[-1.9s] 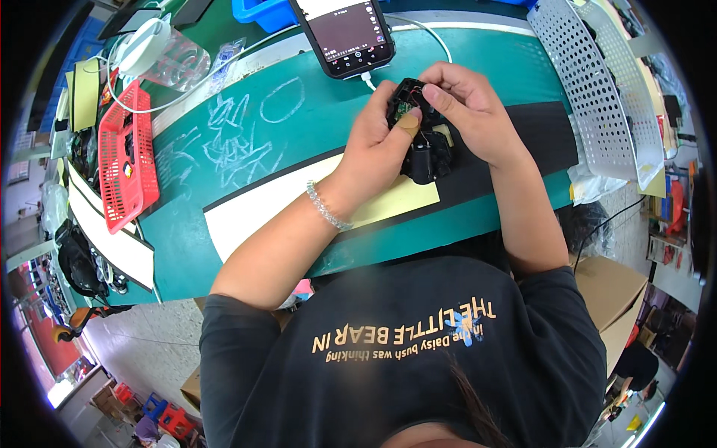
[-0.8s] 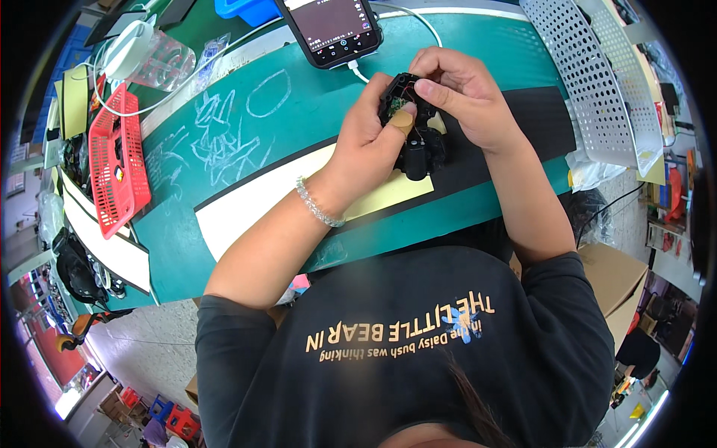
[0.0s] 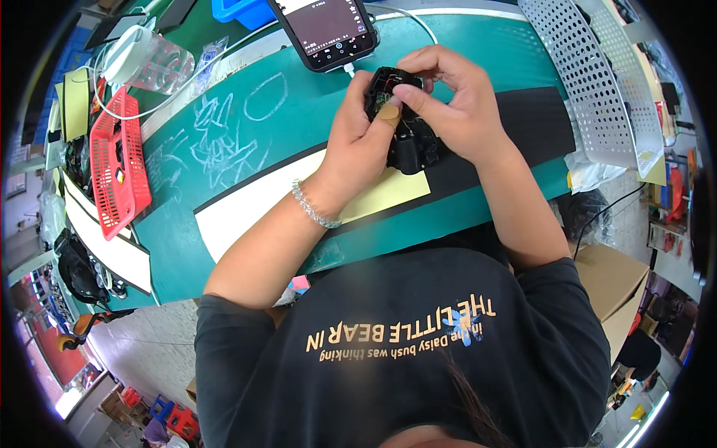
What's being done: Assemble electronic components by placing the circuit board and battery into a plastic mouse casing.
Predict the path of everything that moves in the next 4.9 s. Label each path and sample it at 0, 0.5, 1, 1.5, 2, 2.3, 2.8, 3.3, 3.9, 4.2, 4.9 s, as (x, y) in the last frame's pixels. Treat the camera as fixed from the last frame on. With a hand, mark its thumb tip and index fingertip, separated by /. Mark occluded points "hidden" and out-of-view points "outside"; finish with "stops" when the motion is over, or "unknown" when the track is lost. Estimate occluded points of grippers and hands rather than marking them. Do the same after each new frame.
black plastic mouse casing with circuit board: (402, 119) (403, 121) (405, 122) (408, 131) (398, 122) (401, 118) (426, 88) (437, 92) (422, 184) (416, 178) (418, 206)
small silver battery with yellow tape: (432, 124) (432, 124) hidden hidden hidden hidden hidden (361, 152) (361, 146) (370, 120) (445, 134)
left hand: (399, 96)/(396, 93) (403, 104)/(395, 95) (409, 117)/(396, 102) (405, 137)/(401, 109) (401, 132)/(389, 111) (403, 122)/(390, 103) (399, 102)/(383, 81) (382, 126)/(385, 119) (422, 197)/(433, 131) (409, 168)/(420, 141) (419, 199)/(431, 172)
right hand: (402, 90)/(407, 80) (407, 84)/(401, 84) (412, 97)/(405, 93) (410, 134)/(409, 107) (400, 116)/(418, 99) (400, 106)/(419, 89) (427, 59)/(420, 44) (455, 50)/(443, 23) (430, 160)/(432, 133) (419, 167)/(429, 153) (419, 143)/(434, 134)

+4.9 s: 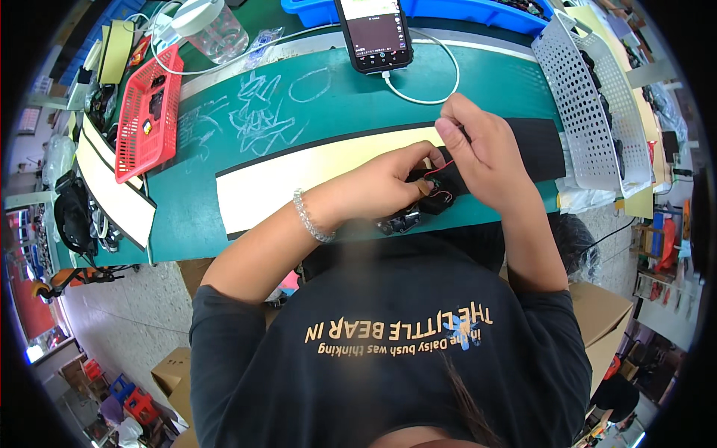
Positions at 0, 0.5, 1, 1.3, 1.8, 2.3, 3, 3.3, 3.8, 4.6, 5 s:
black plastic mouse casing with circuit board: (426, 196) (424, 184) (430, 176) (428, 180) (386, 126) (388, 125) (392, 126) (399, 138) (418, 150) (420, 159) (428, 168)
small silver battery with yellow tape: (457, 131) (453, 114) (448, 125) (443, 134) (380, 77) (379, 77) (381, 79) (394, 85) (422, 109) (422, 113) (431, 127)
black adhesive foam strip: hidden hidden hidden hidden (444, 154) (445, 154) (476, 119) (462, 99) (436, 106) (434, 105) (444, 120)
left hand: (428, 189)/(440, 169) (427, 172)/(439, 157) (423, 180)/(433, 164) (422, 184)/(447, 160) (385, 115)/(391, 90) (390, 112)/(395, 92) (393, 118)/(400, 96) (397, 132)/(410, 106) (401, 163)/(432, 137) (408, 164)/(436, 139) (415, 170)/(443, 153)
right hand: (437, 134)/(449, 130) (441, 116)/(445, 105) (442, 117)/(429, 108) (443, 131)/(421, 110) (444, 157)/(444, 143) (445, 158)/(447, 147) (477, 121)/(473, 116) (468, 102)/(467, 87) (440, 98)/(446, 75) (431, 107)/(435, 88) (434, 129)/(435, 117)

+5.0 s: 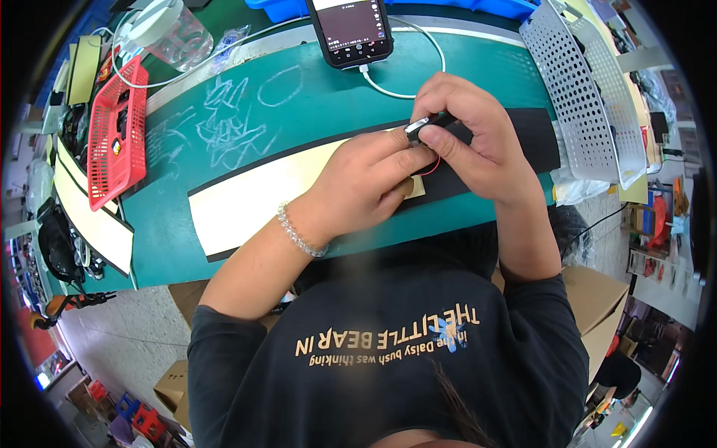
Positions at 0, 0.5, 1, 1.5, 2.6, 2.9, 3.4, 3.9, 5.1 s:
black plastic mouse casing with circuit board: (417, 174) (433, 191) (435, 191) (443, 202) (443, 203) (441, 201) (437, 198) (434, 196) (403, 164)
small silver battery with yellow tape: (419, 129) (437, 166) (426, 166) (433, 186) (437, 183) (437, 182) (436, 185) (442, 170) (414, 120)
black adhesive foam strip: (435, 121) (450, 153) (444, 150) (443, 172) (444, 177) (443, 177) (442, 181) (446, 173) hidden
left hand: (403, 175)/(433, 158) (413, 197)/(444, 184) (407, 193)/(438, 180) (411, 203)/(446, 193) (413, 203)/(442, 194) (415, 206)/(435, 200) (417, 207)/(439, 197) (409, 200)/(438, 187) (398, 150)/(406, 128)
right hand: (423, 132)/(424, 119) (455, 152)/(440, 153) (443, 146)/(429, 133) (440, 155)/(435, 155) (458, 180)/(452, 164) (448, 197)/(445, 163) (443, 196)/(441, 172) (447, 177)/(448, 159) (424, 126)/(405, 113)

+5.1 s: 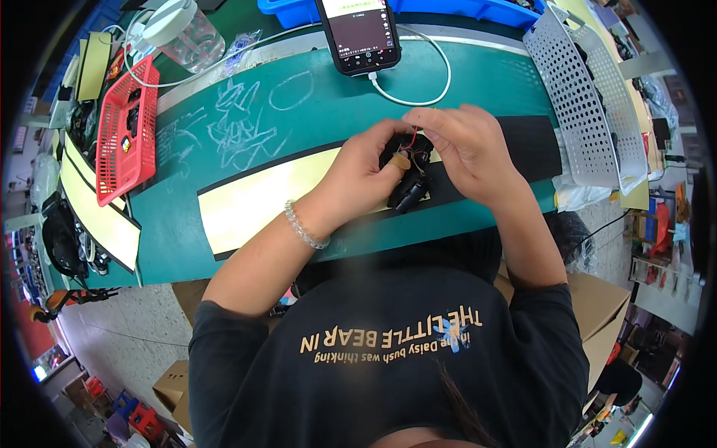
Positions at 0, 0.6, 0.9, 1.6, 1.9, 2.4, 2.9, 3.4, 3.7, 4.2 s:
black plastic mouse casing with circuit board: (409, 168) (409, 176) (409, 172) (403, 166) (399, 143) (399, 137) (397, 139) (395, 139) (394, 140) (401, 150)
small silver battery with yellow tape: (421, 125) (415, 113) (410, 112) (423, 110) (419, 116) (408, 115) (397, 113) (392, 112) (392, 113) (394, 128)
black adhesive foam strip: hidden (417, 119) (420, 118) (425, 117) (426, 121) (416, 117) (403, 115) (397, 114) (398, 116) hidden
left hand: (405, 154)/(412, 134) (404, 169)/(402, 136) (400, 166)/(397, 132) (407, 159)/(395, 130) (394, 137)/(376, 119) (391, 133)/(388, 114) (388, 129)/(393, 114) (380, 125)/(390, 112) (382, 127)/(391, 113) (389, 142)/(394, 122)
right hand: (430, 131)/(413, 118) (410, 112)/(400, 83) (412, 117)/(399, 93) (405, 113)/(416, 93) (408, 123)/(420, 110) (410, 123)/(420, 117) (409, 120)/(412, 111) (407, 113)/(410, 105) (412, 121)/(411, 112) (410, 138)/(414, 131)

